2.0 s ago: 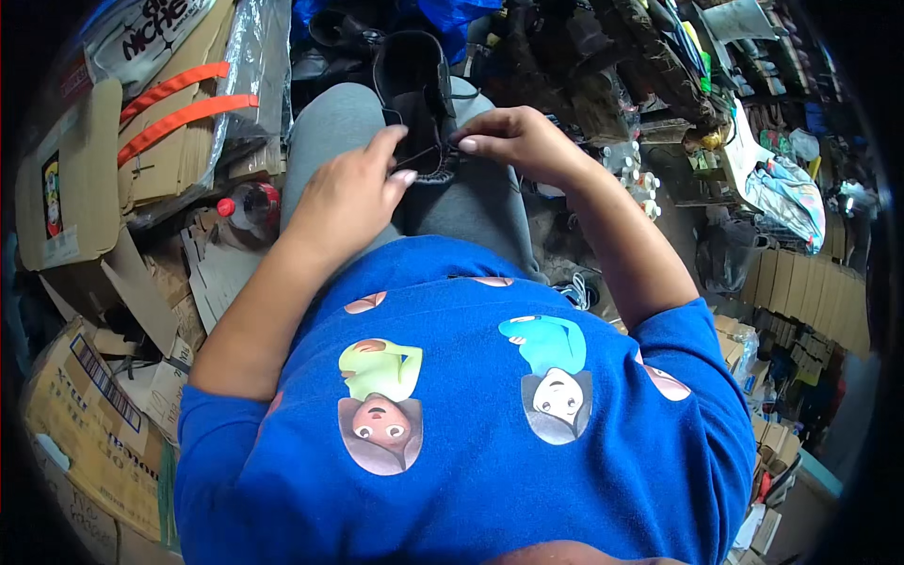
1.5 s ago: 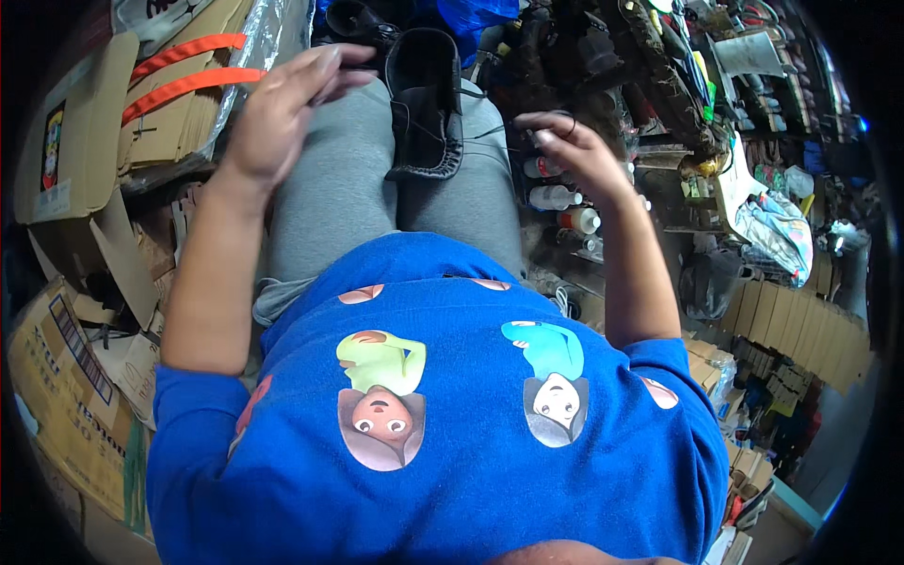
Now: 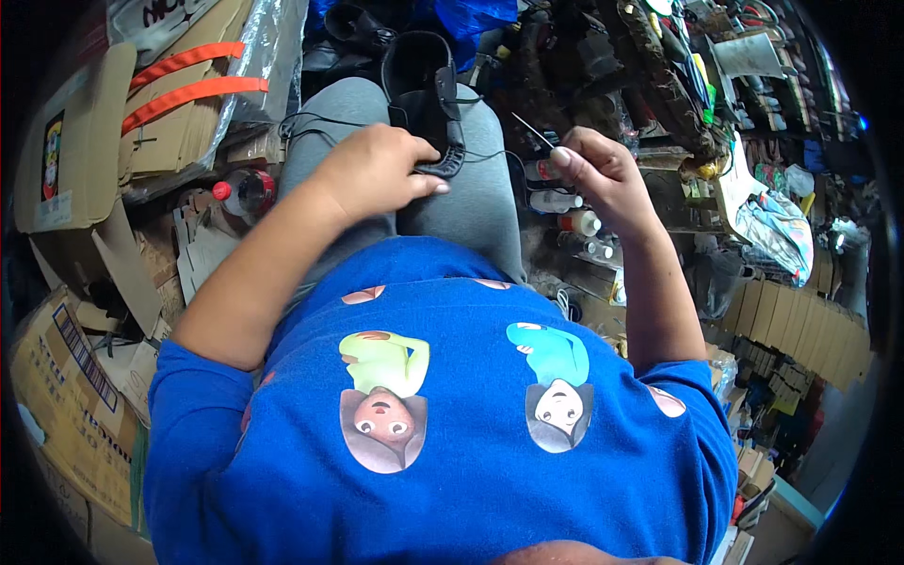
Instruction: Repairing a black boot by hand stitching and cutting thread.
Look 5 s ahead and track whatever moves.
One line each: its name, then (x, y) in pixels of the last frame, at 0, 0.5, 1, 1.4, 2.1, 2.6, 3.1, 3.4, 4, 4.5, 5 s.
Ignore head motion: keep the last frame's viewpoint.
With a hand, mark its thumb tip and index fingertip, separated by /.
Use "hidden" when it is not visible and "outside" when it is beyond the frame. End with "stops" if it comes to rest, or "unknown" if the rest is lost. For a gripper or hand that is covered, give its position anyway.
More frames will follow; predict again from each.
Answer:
large metal sewing needle: (534, 131) (471, 140) (466, 140) (463, 138) (410, 143) (433, 139) (438, 140) (438, 142) (441, 142) (444, 135) (453, 143)
black thread: (494, 154) (476, 154) (475, 156) (479, 162) (402, 120) (478, 158) (480, 160) (483, 162) (487, 164) (318, 108) (340, 102)
left hand: (433, 184)/(427, 159) (441, 116)/(448, 82) (440, 125)/(451, 111) (439, 130)/(452, 110) (373, 141)/(396, 127) (408, 141)/(418, 131) (415, 146)/(419, 137) (419, 147)/(414, 140) (399, 148)/(419, 142) (420, 147)/(426, 129) (435, 153)/(430, 139)
right hand: (552, 164)/(558, 169) (499, 155)/(482, 140) (495, 155)/(480, 141) (491, 149)/(476, 137) (483, 163)/(467, 144) (500, 147)/(469, 136) (486, 147)/(466, 137) (481, 152)/(464, 140) (483, 157)/(467, 140) (475, 149)/(462, 131) (461, 148)/(461, 136)

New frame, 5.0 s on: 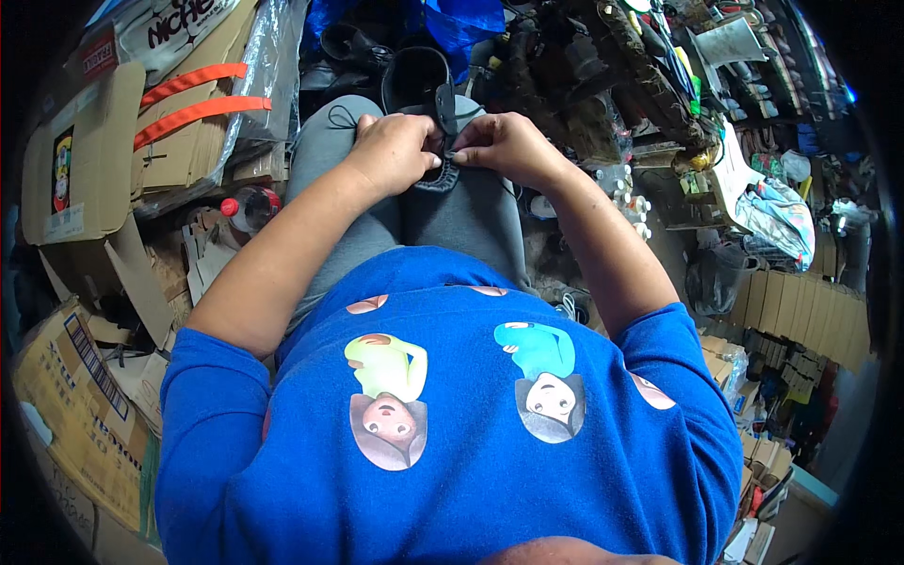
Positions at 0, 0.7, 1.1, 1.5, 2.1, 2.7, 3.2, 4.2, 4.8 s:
black leather boot: (422, 113) (422, 116) (428, 117) (415, 116) (417, 86) (417, 86) (425, 120) (420, 114) (404, 126)
large metal sewing needle: (449, 153) (475, 162) (513, 112) hidden hidden (514, 158) (458, 151) hidden (465, 156)
black thread: (340, 119) (468, 165) (486, 168) (346, 126) (471, 126) (473, 158) (466, 160) hidden (459, 164)
left hand: (433, 163)/(427, 151) (426, 150)/(426, 149) (434, 156)/(439, 152) (415, 157)/(425, 154) (453, 167)/(461, 161) (346, 120)/(339, 83) (435, 147)/(442, 129) (423, 156)/(430, 151) (386, 186)/(386, 151)
right hand: (458, 156)/(457, 146) (482, 166)/(489, 163) (517, 115)/(523, 108) (473, 156)/(468, 151) (498, 67)/(474, 77) (529, 170)/(519, 158) (477, 147)/(467, 139) (461, 155)/(457, 156) (476, 160)/(476, 161)

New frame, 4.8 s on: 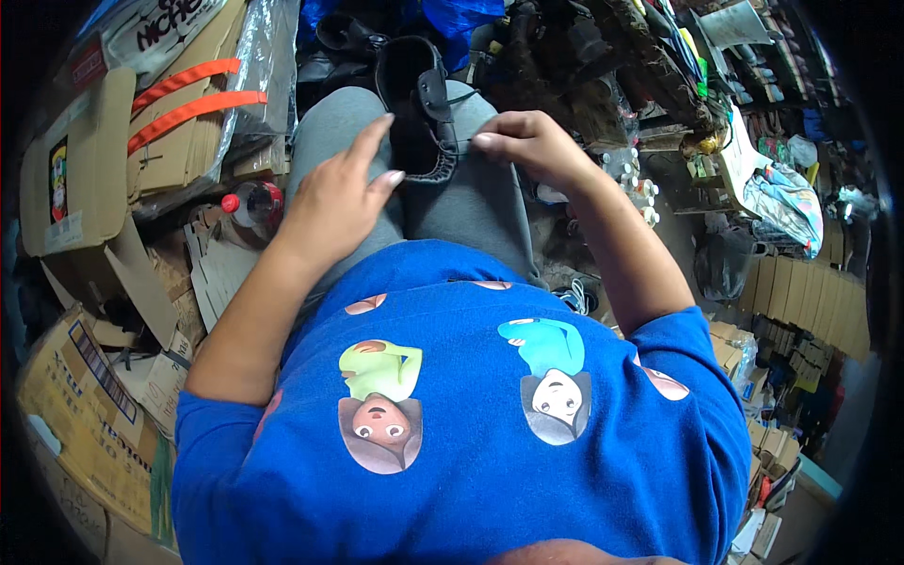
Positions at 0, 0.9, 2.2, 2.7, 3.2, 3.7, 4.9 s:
large metal sewing needle: (468, 141) hidden hidden (442, 158) (493, 145) (448, 139) (453, 133)
black thread: (462, 150) (472, 136) (287, 183) (362, 172) (461, 165) (466, 156) (464, 151)
left hand: (388, 175)/(386, 139) (245, 90)/(259, 127) (395, 209)/(398, 185) (440, 132)/(435, 100) (433, 131)/(430, 103) (417, 133)/(428, 111) (420, 135)/(440, 117)
right hand: (479, 145)/(479, 146) (514, 150)/(505, 162) (412, 135)/(436, 87) (448, 159)/(464, 152) (505, 167)/(533, 176) (472, 144)/(460, 134) (465, 134)/(454, 132)

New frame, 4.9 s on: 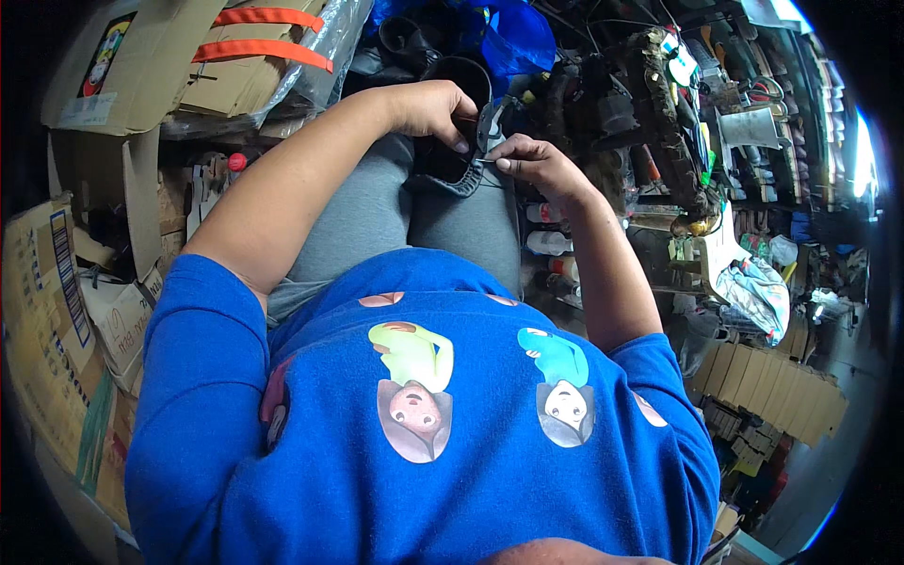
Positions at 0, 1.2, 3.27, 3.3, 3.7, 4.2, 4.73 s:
large metal sewing needle: (486, 161) (412, 177) (452, 149) (455, 149) (464, 158) (465, 167) (500, 159)
black thread: (493, 179) (402, 149) (480, 176) (482, 176) (473, 168) (482, 162) (493, 156)
left hand: (459, 153)/(480, 142) (388, 159)/(395, 156) (428, 148)/(438, 146) (429, 149)/(439, 146) (436, 162)/(433, 148) (438, 163)/(433, 153) (442, 157)/(438, 153)
right hand: (497, 165)/(487, 160) (489, 192)/(474, 168) (487, 173)/(470, 159) (486, 174)/(469, 160) (480, 170)/(470, 155) (473, 174)/(480, 169) (522, 160)/(526, 156)

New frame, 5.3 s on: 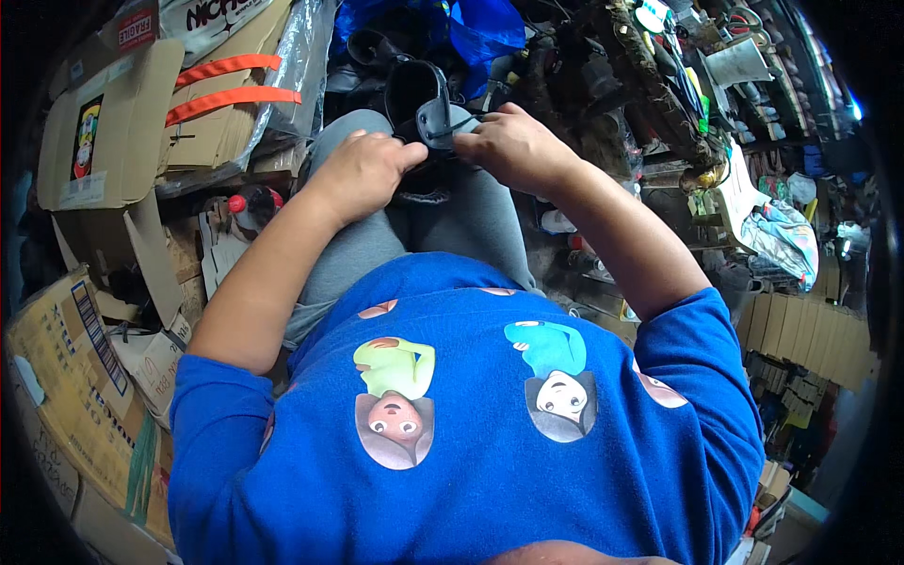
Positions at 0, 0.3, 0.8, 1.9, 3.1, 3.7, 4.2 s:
large metal sewing needle: (518, 135) (536, 128) (621, 115) (457, 157) (470, 166) (481, 166) hidden
black thread: (472, 160) (471, 167) (477, 154) (471, 170) (462, 166) (473, 154) (491, 157)
left hand: (397, 167)/(409, 161) (293, 169)/(295, 167) (190, 174)/(202, 171) (432, 163)/(449, 152) (423, 173)/(415, 157) (339, 75)/(369, 88) (260, 152)/(267, 123)
right hand: (474, 153)/(473, 152) (544, 128)/(544, 135) (623, 115)/(614, 119) (478, 165)/(465, 158) (475, 161)/(479, 167) (492, 169)/(514, 176) (579, 135)/(559, 126)

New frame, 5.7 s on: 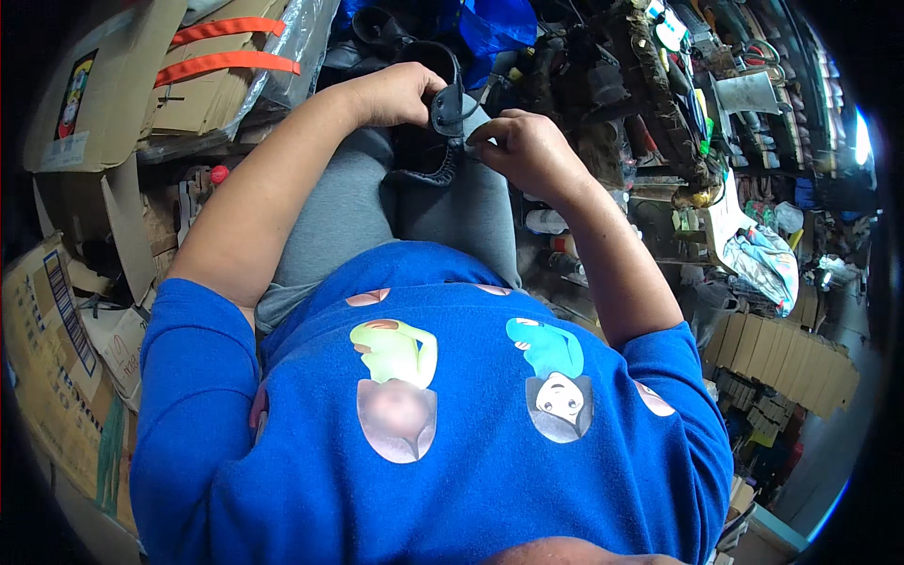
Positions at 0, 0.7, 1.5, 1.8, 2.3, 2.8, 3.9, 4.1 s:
large metal sewing needle: (466, 144) (458, 137) (385, 72) (389, 99) (398, 151) (433, 137) (439, 137) (430, 137)
black thread: (492, 184) (503, 185) (413, 111) (366, 102) (398, 133) (478, 162) (477, 160) (464, 144)
left hand: (435, 128)/(448, 115) (435, 133)/(453, 116) (371, 77)/(385, 57) (217, 53)/(247, 26) (370, 154)/(374, 149) (406, 138)/(415, 132) (421, 137)/(423, 132) (403, 148)/(405, 133)
right hand: (485, 150)/(478, 141) (472, 144)/(464, 135) (478, 154)/(464, 139) (481, 162)/(460, 146) (479, 166)/(459, 146) (486, 147)/(462, 137) stops

